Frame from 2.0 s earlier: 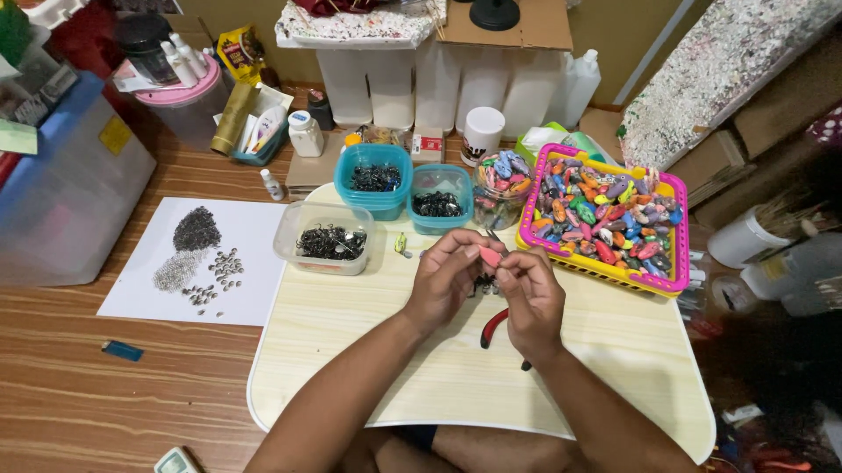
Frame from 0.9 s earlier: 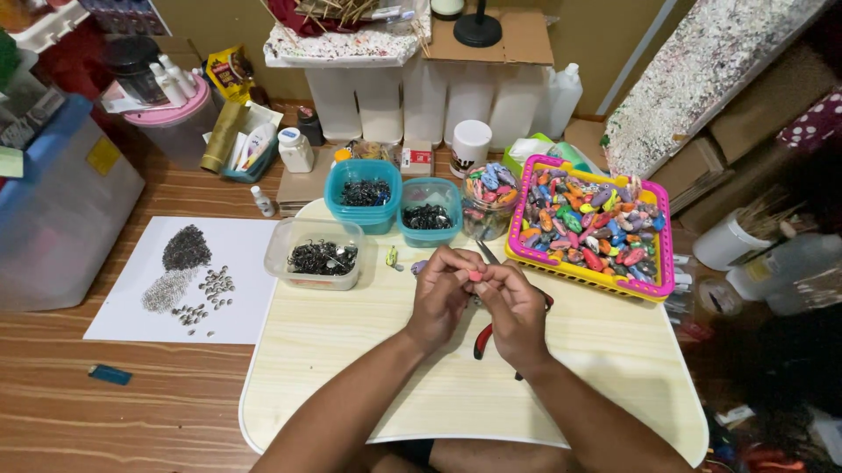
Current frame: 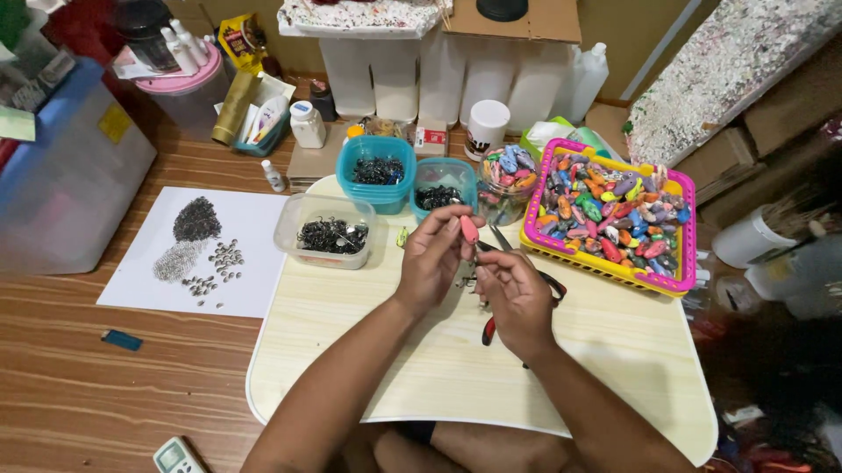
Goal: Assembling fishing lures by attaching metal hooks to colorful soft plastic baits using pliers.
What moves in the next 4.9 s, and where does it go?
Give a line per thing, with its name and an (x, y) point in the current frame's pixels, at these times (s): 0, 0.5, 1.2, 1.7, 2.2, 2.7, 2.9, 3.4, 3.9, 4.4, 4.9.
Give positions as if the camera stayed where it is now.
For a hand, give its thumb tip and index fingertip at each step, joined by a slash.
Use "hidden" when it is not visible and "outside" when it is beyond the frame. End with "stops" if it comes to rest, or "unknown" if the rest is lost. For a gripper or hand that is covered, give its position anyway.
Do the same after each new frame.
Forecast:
pink soft plastic lure: (468, 230) (481, 244) (492, 243) (475, 231) (471, 225) (471, 222) (467, 220) (490, 243) (493, 244) stops
left hand: (453, 220)/(467, 206) (488, 253)/(481, 234) (494, 244)/(500, 230) (468, 225)/(474, 210) (456, 219)/(471, 203) (453, 214)/(468, 198) (449, 210)/(465, 196) (477, 231)/(492, 220) (482, 235)/(497, 223) stops
right hand: (481, 271)/(479, 255) (472, 276)/(473, 263) (490, 266)/(492, 260) (491, 262)/(492, 257) (491, 260)/(491, 248) (493, 262)/(495, 252) (494, 262)/(496, 252) (496, 262)/(498, 253) (499, 261)/(501, 254) (500, 262)/(501, 258) (504, 266)/(503, 262)

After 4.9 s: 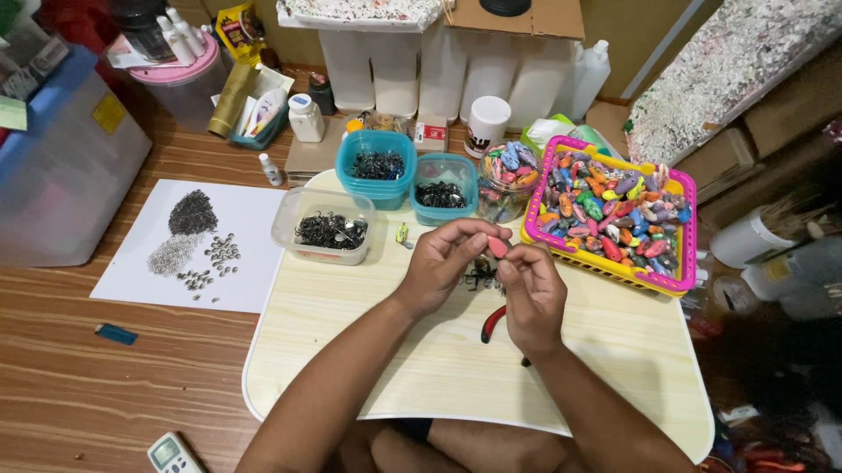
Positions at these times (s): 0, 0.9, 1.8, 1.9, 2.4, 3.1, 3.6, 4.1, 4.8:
pink soft plastic lure: (497, 246) (494, 259) (479, 239) (479, 240) (488, 241) (470, 226) (467, 224) (471, 231) (472, 231)
left hand: (484, 235)/(498, 228) (491, 251)/(500, 251) (499, 254)/(484, 225) (501, 255)/(484, 227) (506, 255)/(489, 229) (484, 232)/(468, 213) (485, 232)/(466, 215) (492, 240)/(464, 218) (494, 240)/(464, 219)
right hand: (505, 265)/(504, 261) (494, 271)/(492, 266) (477, 271)/(480, 258) (477, 272)/(479, 261) (490, 267)/(486, 255) (477, 270)/(475, 264) (479, 269)/(475, 260) (479, 273)/(473, 266) (478, 272)/(473, 268)

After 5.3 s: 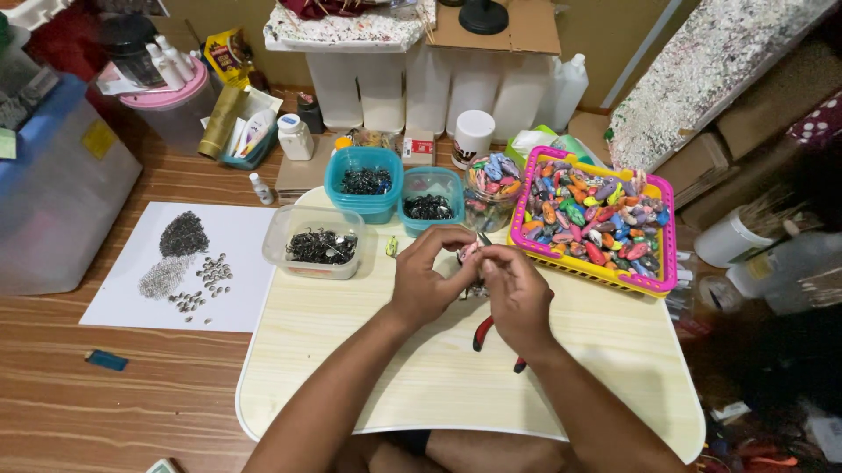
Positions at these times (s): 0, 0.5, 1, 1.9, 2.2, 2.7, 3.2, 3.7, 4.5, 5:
pink soft plastic lure: (470, 250) (464, 267) (461, 265) (469, 264) (475, 265) (475, 272) (474, 271) (472, 269) (515, 257) (517, 257)
thin wooden toothpick: hidden (517, 252) (513, 258) (504, 269) (508, 270) (493, 275) (495, 275) (504, 280) hidden hidden
left hand: (483, 251)/(474, 241) (476, 267)/(471, 259) (473, 259)/(481, 251) (481, 271)/(479, 261) (490, 279)/(484, 261) (488, 283)/(485, 273) (486, 285)/(482, 274) (486, 282)/(480, 273) (486, 256)/(487, 245) (486, 259)/(487, 235)
right hand: (490, 265)/(482, 252) (531, 242)/(531, 237) (485, 261)/(482, 252) (495, 263)/(494, 261) (503, 263)/(502, 259) (513, 274)/(503, 277) (520, 275)/(514, 277) (519, 278)/(515, 277) (510, 261)/(510, 248) (510, 261)/(511, 247)

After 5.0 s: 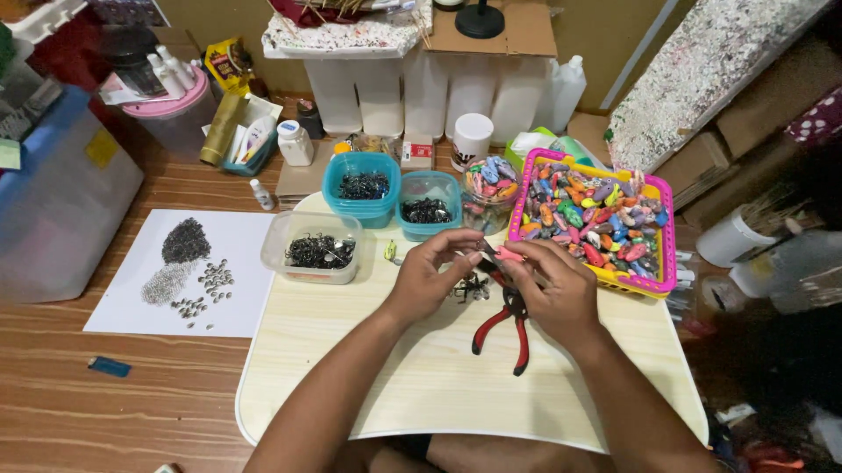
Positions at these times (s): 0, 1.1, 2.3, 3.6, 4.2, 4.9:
left hand: (480, 258)/(481, 233) (480, 253)/(483, 244) (482, 260)/(485, 252) (478, 258)/(486, 251) (478, 254)/(484, 252) (492, 273)/(494, 260)
right hand: (504, 259)/(504, 245) (504, 264)/(503, 260) (498, 267)/(497, 253) (501, 267)/(497, 250) (527, 250)/(525, 249) (509, 257)/(506, 250)

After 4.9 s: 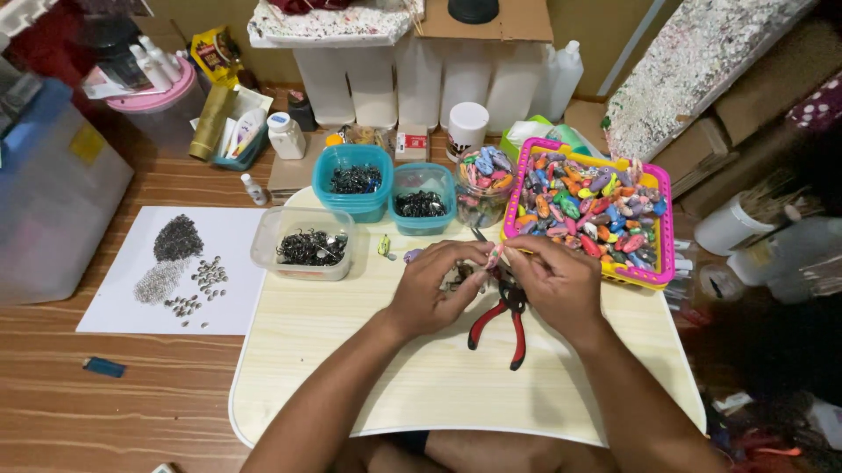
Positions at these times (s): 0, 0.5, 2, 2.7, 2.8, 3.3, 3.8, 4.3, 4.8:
pink soft plastic lure: (493, 259) (482, 271) (488, 263) hidden hidden hidden (485, 265) (472, 245) (481, 249)
left hand: (488, 270)/(490, 256) (481, 261)/(490, 253) (486, 264)/(487, 256) (482, 260)/(483, 263) (483, 262)/(484, 264) (491, 271)/(488, 260) (490, 271)/(474, 259) (466, 243)/(450, 233) (479, 252)/(468, 244)
right hand: (505, 253)/(502, 246) (495, 261)/(492, 256) (500, 258)/(498, 252) (503, 256)/(500, 253) (500, 257)/(498, 254) (503, 252)/(504, 248) (496, 254)/(494, 253) (481, 267)/(482, 261) (490, 264)/(492, 261)

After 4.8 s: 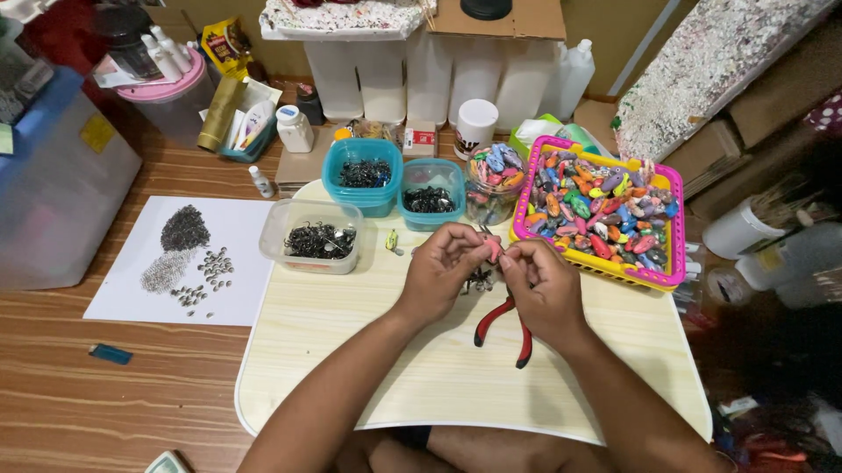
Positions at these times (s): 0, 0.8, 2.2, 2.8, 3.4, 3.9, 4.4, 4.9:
pink soft plastic lure: (492, 247) (493, 249) (487, 248) (489, 266) (489, 269) (491, 268) stops
left hand: (490, 250)/(479, 242) (490, 254)/(490, 221) (488, 253)/(482, 222) (484, 258)/(493, 251) (485, 260)/(491, 252) (485, 259)/(488, 260) (493, 270)/(501, 250) (493, 273)/(499, 247)

